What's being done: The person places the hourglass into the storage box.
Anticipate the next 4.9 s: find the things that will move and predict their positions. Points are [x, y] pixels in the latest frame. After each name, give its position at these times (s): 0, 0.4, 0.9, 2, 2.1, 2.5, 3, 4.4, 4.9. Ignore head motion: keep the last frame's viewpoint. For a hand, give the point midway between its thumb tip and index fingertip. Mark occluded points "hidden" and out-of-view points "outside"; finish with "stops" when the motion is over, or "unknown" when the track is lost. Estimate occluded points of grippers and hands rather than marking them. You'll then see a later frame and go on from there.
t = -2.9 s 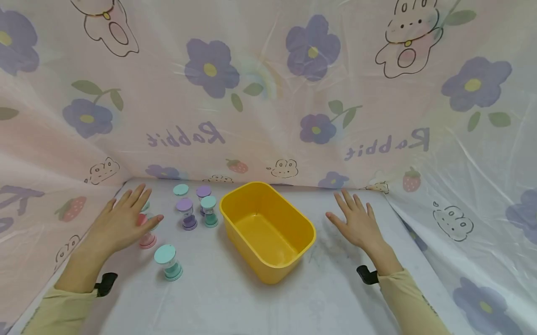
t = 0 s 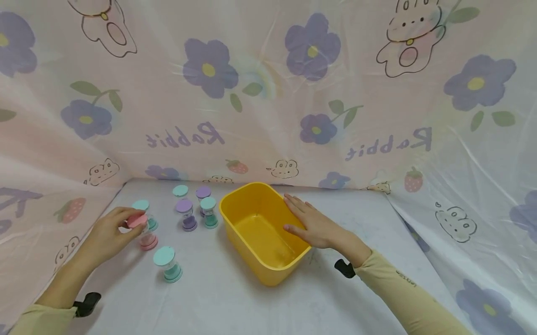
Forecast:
pink hourglass: [143, 232] [145, 222] [155, 205] [209, 179] [214, 178] [238, 184] [255, 195] [259, 213] [258, 212]
left hand: [142, 221] [146, 211] [157, 195] [212, 168] [219, 168] [244, 175] [261, 191] [265, 206] [257, 195]

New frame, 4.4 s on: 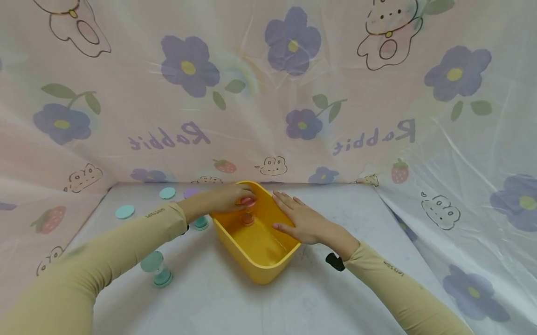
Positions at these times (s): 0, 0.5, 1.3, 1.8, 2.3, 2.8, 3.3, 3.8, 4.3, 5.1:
mint green hourglass: [130, 219] [130, 219] [130, 219] [130, 219] [124, 219] [125, 219] [125, 216] [129, 202] [146, 186] [202, 182]
left hand: [254, 205] [244, 194] [177, 191] [139, 201] [127, 209] [127, 211] [128, 206] [133, 194] [150, 177] [209, 176]

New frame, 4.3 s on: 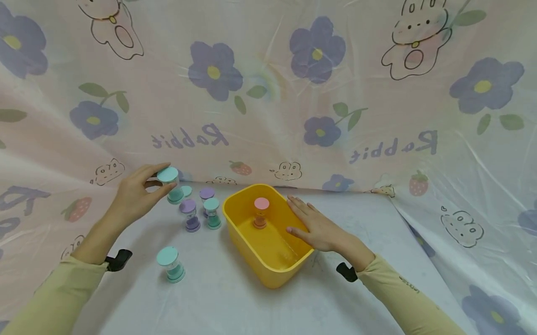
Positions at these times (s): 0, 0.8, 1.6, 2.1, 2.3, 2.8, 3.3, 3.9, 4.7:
mint green hourglass: [171, 185] [224, 185] [259, 213] [268, 219] [270, 221] [272, 222] stops
left hand: [171, 176] [227, 178] [265, 210] [273, 216] [276, 218] [278, 217] [278, 219] [278, 220] [268, 206]

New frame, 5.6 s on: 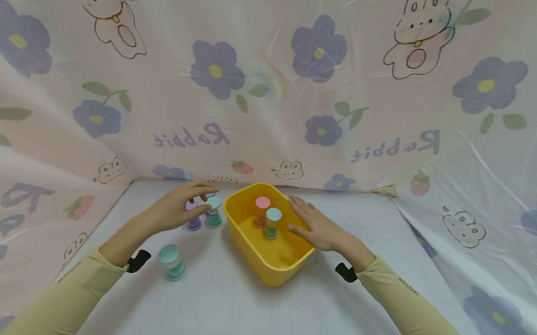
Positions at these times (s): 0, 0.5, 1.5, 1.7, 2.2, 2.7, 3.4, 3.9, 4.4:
mint green hourglass: [173, 262] [173, 262] [173, 262] [173, 262] [172, 262] [172, 263] [180, 258] [194, 238] [214, 219]
left hand: [215, 201] [189, 219] [179, 252] [178, 253] [178, 257] [177, 258] [184, 250] [197, 231] [217, 210]

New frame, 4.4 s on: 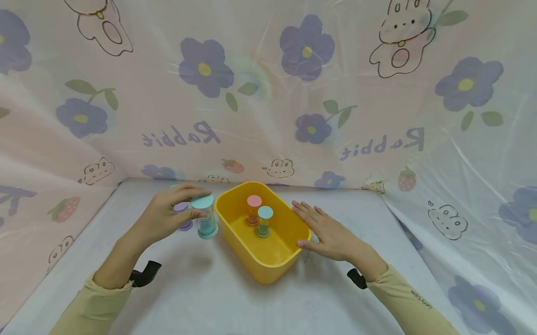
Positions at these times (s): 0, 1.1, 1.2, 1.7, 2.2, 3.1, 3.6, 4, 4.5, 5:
mint green hourglass: [205, 217] [258, 206] [262, 207] [275, 217] [278, 222] [277, 230] stops
left hand: [207, 208] [266, 200] [270, 201] [284, 212] [287, 220] [285, 228] [284, 230] [283, 230] [280, 221] [257, 201]

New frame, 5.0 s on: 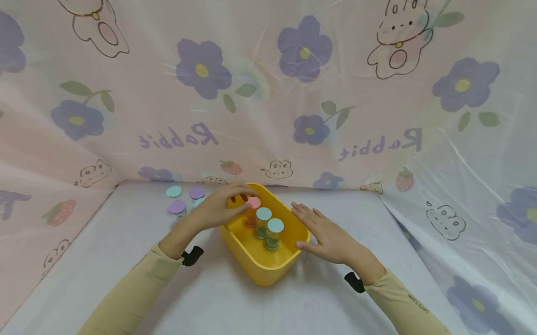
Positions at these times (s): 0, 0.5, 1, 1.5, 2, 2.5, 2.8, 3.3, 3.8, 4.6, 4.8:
purple hourglass: [179, 214] [179, 214] [179, 214] [179, 214] [181, 217] [177, 218] [175, 218] [176, 210] [181, 201] [214, 196] [225, 200]
left hand: [256, 203] [214, 194] [186, 198] [183, 206] [182, 208] [180, 209] [179, 208] [179, 201] [186, 192] [217, 188] [229, 193]

